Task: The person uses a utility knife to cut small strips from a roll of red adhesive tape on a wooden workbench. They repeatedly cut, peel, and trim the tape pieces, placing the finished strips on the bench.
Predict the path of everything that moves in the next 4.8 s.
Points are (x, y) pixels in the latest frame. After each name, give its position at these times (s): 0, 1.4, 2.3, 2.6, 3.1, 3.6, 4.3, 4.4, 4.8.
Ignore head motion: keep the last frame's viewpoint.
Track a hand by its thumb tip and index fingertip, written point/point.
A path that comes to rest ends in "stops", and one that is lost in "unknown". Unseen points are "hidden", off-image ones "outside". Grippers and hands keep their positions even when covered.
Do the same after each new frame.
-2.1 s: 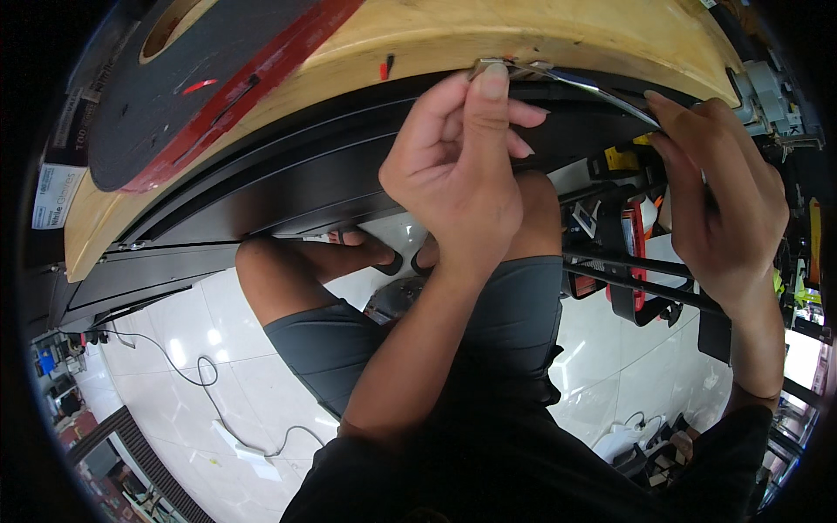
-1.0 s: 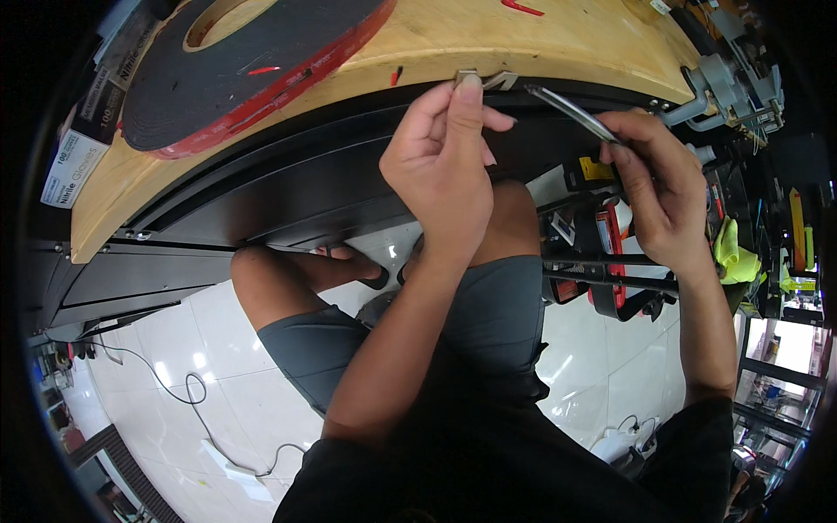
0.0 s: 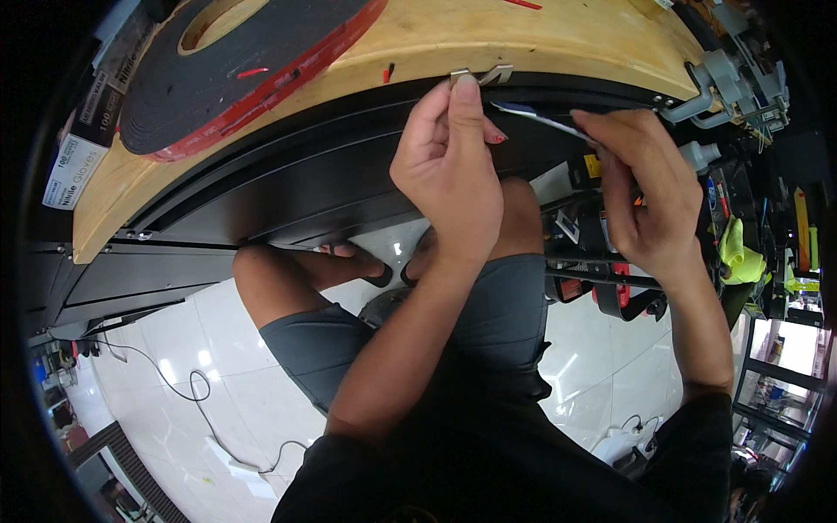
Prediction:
slim metal utility knife: (575, 132) (411, 161) (381, 106) (390, 98) (394, 73) (379, 72) (361, 95) (358, 96) (350, 124)
right hand: (611, 148)/(586, 116) (431, 124)/(326, 129) (421, 70)/(329, 82) (443, 72)/(344, 75) (464, 58)/(380, 29) (454, 50)/(359, 25) (423, 67)/(324, 56) (423, 65)/(318, 59) (367, 88)/(292, 115)

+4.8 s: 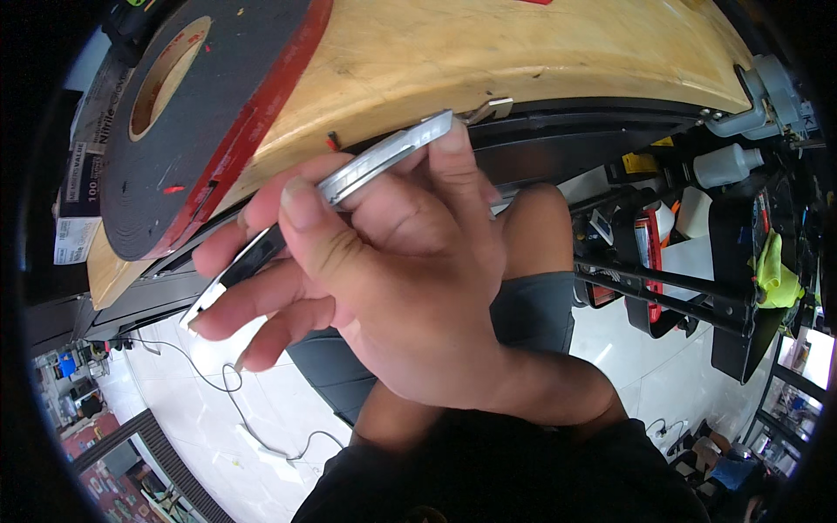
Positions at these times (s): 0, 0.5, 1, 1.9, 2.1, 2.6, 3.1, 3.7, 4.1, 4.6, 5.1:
silver letter M with red tape backing: hidden hidden hidden hidden (486, 112) (468, 228) (373, 285) (409, 238) (391, 242) (406, 229) (368, 204)
slim metal utility knife: (309, 209) (305, 232) (287, 237) (258, 269) (262, 270) (614, 365) (521, 315) (459, 343) (459, 341) (463, 343) (497, 324)
right hand: (313, 170)/(249, 198) (380, 132)/(259, 174) (337, 147)/(251, 173) (293, 151)/(222, 200) (280, 184)/(231, 225) (618, 368)/(543, 323) (525, 327)/(496, 296) (455, 359)/(441, 330) (463, 356)/(442, 331) (468, 356)/(448, 330) (508, 339)/(491, 312)

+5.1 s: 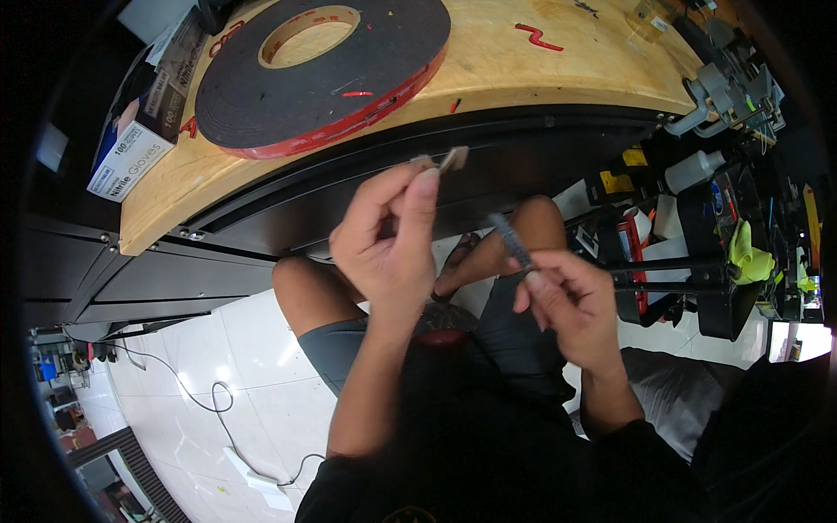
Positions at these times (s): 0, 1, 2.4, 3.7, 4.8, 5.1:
silver letter M with red tape backing: (442, 163) (489, 112) (516, 129) (494, 137) (492, 111) (490, 113)
slim metal utility knife: (527, 265) (565, 124) (562, 248) (583, 214) (562, 117) (560, 116)
left hand: (429, 180)/(420, 167) (475, 117)/(476, 119) (494, 152)/(483, 132) (477, 150)/(472, 135) (478, 118)/(477, 121) (476, 120)/(475, 123)
right hand: (537, 276)/(521, 257) (581, 133)/(560, 102) (558, 252)/(547, 236) (584, 224)/(577, 207) (583, 123)/(561, 97) (584, 122)/(562, 96)

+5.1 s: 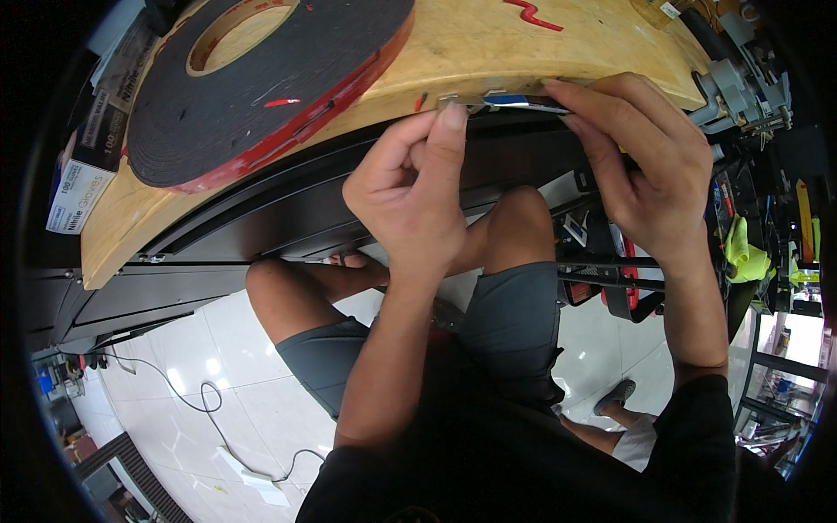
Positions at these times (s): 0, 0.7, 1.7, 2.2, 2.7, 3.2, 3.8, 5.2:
silver letter M with red tape backing: (472, 105) (474, 105) (473, 107) (478, 106) (530, 226) (523, 265) (508, 295) (537, 221)
slim metal utility knife: (560, 111) (561, 106) (558, 110) (577, 130) (588, 197) (758, 149) (636, 282) (641, 205)
left hand: (455, 113)/(454, 117) (455, 113)/(453, 114) (456, 115)/(450, 113) (460, 121)/(457, 119) (508, 230)/(506, 216) (500, 262)/(496, 247) (478, 272)/(476, 259) (422, 224)/(446, 205)
right hand: (588, 118)/(564, 87) (591, 115)/(565, 85) (620, 140)/(576, 89) (629, 149)/(597, 98) (561, 215)/(534, 170) (677, 146)/(657, 168) (548, 303)/(498, 244) (583, 206)/(579, 203)

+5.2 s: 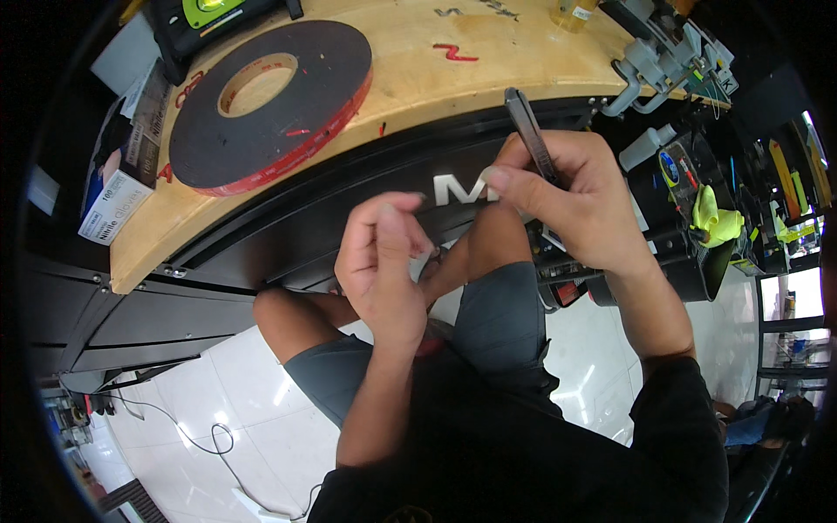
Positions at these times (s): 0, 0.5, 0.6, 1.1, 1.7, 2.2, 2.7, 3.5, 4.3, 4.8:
silver letter M with red tape backing: (464, 191) outside outside outside (364, 31) (399, 70) (416, 77) stops
slim metal utility knife: (545, 167) outside outside outside (479, 93) (505, 129) (492, 138) (482, 278) (434, 267) (402, 243)
left hand: (392, 211)/(409, 200) (358, 275)/(376, 304) (359, 282)/(374, 318) (389, 303)/(397, 321) (391, 301)/(392, 308) (388, 300)/(386, 294) (372, 296)/(365, 320) (311, 261)/(322, 275) (304, 192)/(260, 177) (277, 182)/(256, 138)
right hand: (497, 177)/(501, 179) outside outside outside (444, 53)/(400, 31) (473, 94)/(446, 64) (489, 108)/(463, 85) (471, 285)/(451, 251) (432, 288)/(410, 235) (397, 258)/(378, 224)

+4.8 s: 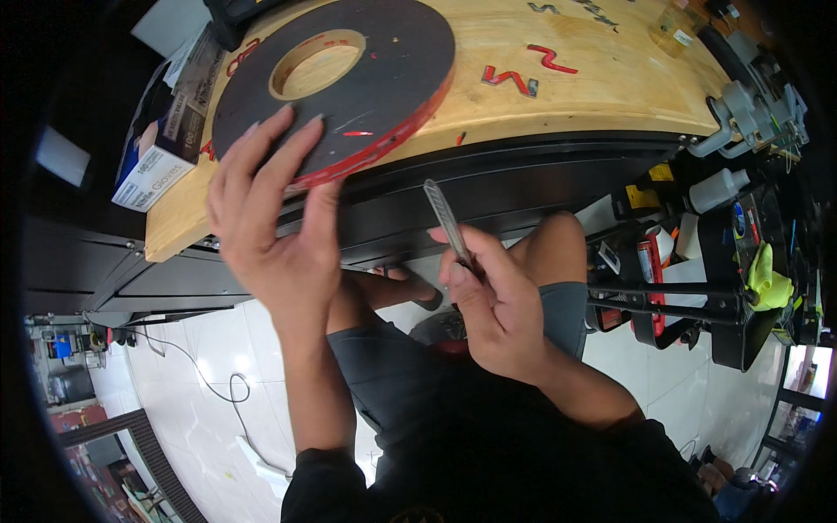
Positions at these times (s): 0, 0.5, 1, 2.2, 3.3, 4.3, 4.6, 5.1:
slim metal utility knife: (464, 259) (445, 260) (445, 242) (440, 223) (432, 266) (384, 276) (379, 279) (360, 261)
left hand: (335, 173)/(314, 123) (304, 188)/(281, 139) (351, 178)/(314, 120) (361, 185)/(324, 117) (372, 172)/(322, 114) (355, 174)/(311, 118) (354, 170)/(312, 117) (356, 177)/(312, 117)
right hand: (455, 274)/(442, 233) (440, 273)/(427, 232) (443, 259)/(429, 214) (437, 238)/(431, 198) (431, 282)/(399, 232) (378, 286)/(367, 283) (373, 276)/(361, 269) (348, 235)/(352, 249)

